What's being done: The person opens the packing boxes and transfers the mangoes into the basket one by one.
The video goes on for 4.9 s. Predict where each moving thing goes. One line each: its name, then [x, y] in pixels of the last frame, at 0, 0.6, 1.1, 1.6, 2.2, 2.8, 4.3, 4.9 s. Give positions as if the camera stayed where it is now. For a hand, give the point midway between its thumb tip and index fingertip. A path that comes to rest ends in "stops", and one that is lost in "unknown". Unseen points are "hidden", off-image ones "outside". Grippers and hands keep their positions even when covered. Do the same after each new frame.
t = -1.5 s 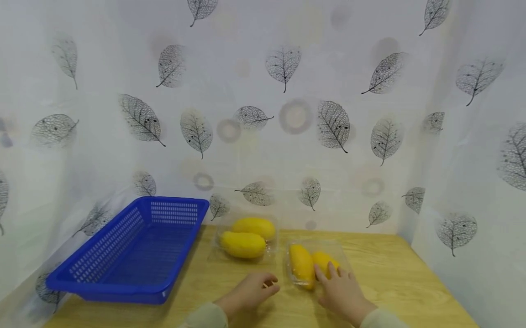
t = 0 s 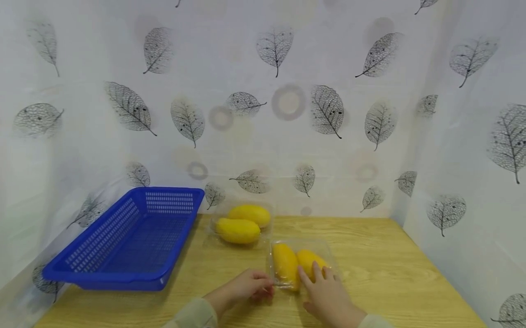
clear plastic clamshell box: [300, 264] [293, 265] [289, 263] [289, 262] [287, 262] [291, 261] [289, 260] [289, 257]
yellow mango: [285, 265] [278, 266] [274, 264] [274, 264] [273, 264] [275, 262] stops
yellow mango: [313, 265] [306, 265] [302, 264] [302, 265] [301, 266] [303, 264] [300, 262] [301, 261]
left hand: [274, 287] [267, 286] [263, 283] [261, 283] [260, 283] [261, 282] [262, 279] [261, 277]
right hand: [301, 289] [291, 289] [289, 283] [326, 272] [322, 279] [322, 285] [319, 279] [320, 278]

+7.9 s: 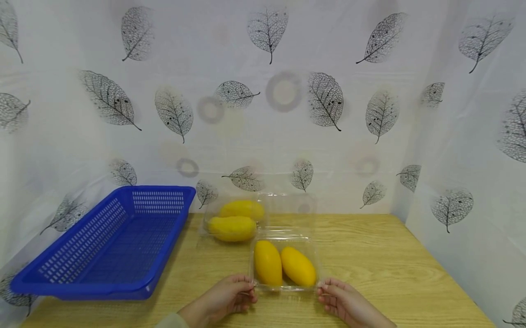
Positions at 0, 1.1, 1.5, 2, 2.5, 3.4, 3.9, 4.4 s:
left hand: [256, 287] [249, 290] [250, 280] [256, 279] [255, 265] [266, 272] [268, 266] [266, 258]
right hand: [320, 287] [322, 288] [322, 284] [321, 292] [324, 285] [312, 261] stops

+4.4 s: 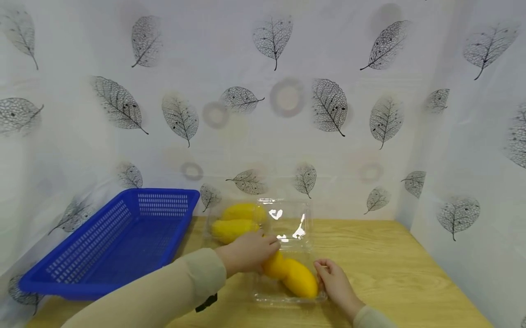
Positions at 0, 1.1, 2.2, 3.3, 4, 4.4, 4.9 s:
yellow mango: [270, 261] [272, 254] [259, 240] [236, 223] [217, 217] [207, 216] [194, 216]
left hand: [269, 262] [274, 260] [266, 247] [242, 229] [224, 219] [214, 218] [200, 218]

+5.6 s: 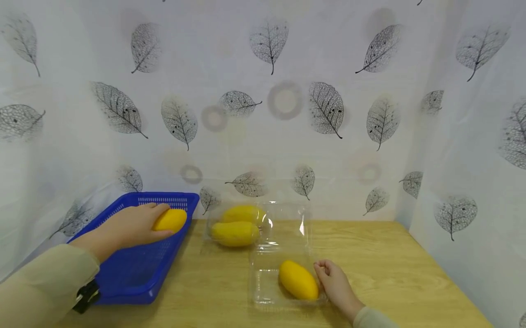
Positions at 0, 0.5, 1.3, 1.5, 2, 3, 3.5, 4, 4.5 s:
yellow mango: [164, 221] [148, 230] [127, 244] [125, 247] [125, 257] [126, 277] [129, 280] stops
left hand: [171, 222] [156, 229] [138, 240] [138, 244] unknown

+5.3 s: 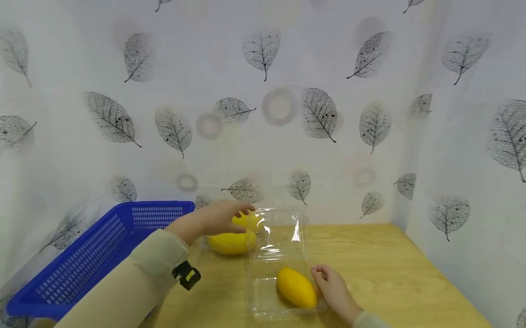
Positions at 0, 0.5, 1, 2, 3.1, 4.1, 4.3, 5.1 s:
yellow mango: [297, 288] [297, 288] [297, 288] [297, 289] [296, 279] [276, 264] [271, 262] [252, 249]
left hand: [249, 224] [278, 242] [282, 266] [302, 293] [295, 281] [274, 267] [269, 266] [250, 255]

